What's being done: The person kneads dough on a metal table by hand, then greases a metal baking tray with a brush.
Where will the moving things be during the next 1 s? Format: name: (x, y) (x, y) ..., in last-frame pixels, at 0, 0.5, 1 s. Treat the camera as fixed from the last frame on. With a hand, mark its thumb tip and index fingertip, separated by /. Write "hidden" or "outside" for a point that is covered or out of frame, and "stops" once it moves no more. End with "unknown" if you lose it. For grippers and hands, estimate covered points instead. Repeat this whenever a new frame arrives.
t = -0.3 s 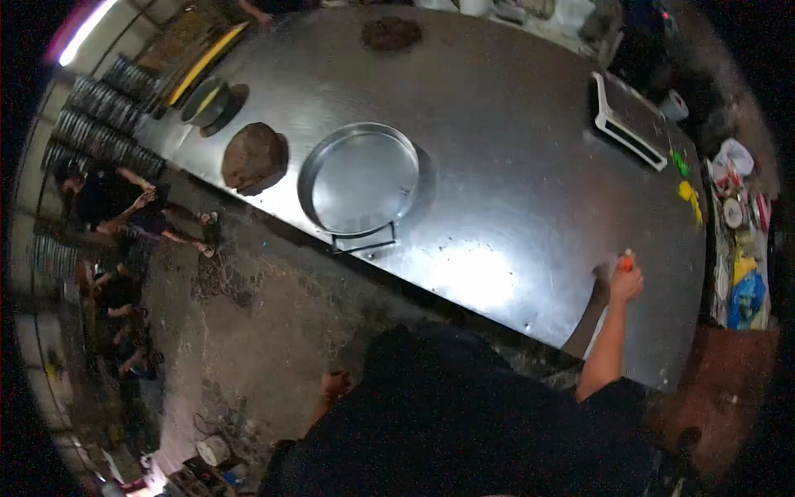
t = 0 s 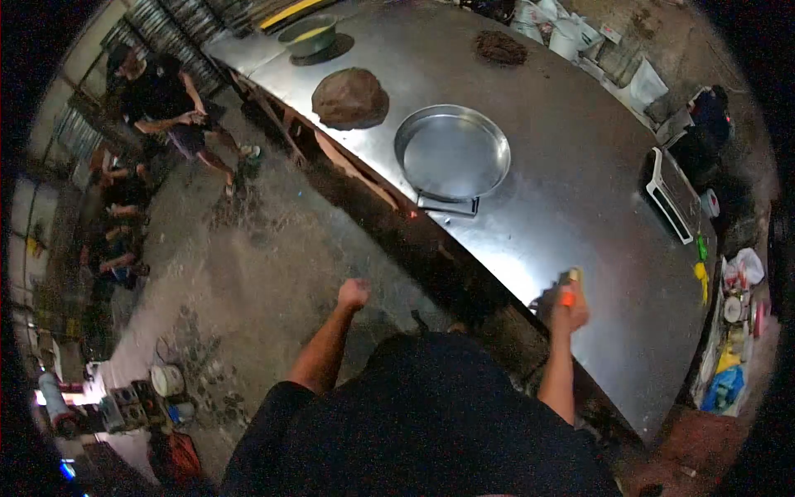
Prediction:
orange-handled pastry brush: (570, 290) (584, 332) (634, 371)
left hand: (367, 294)/(366, 291) (333, 339)/(329, 340) (376, 324)/(376, 325)
right hand: (565, 286)/(573, 279) (577, 328)/(586, 319) (631, 369)/(638, 362)

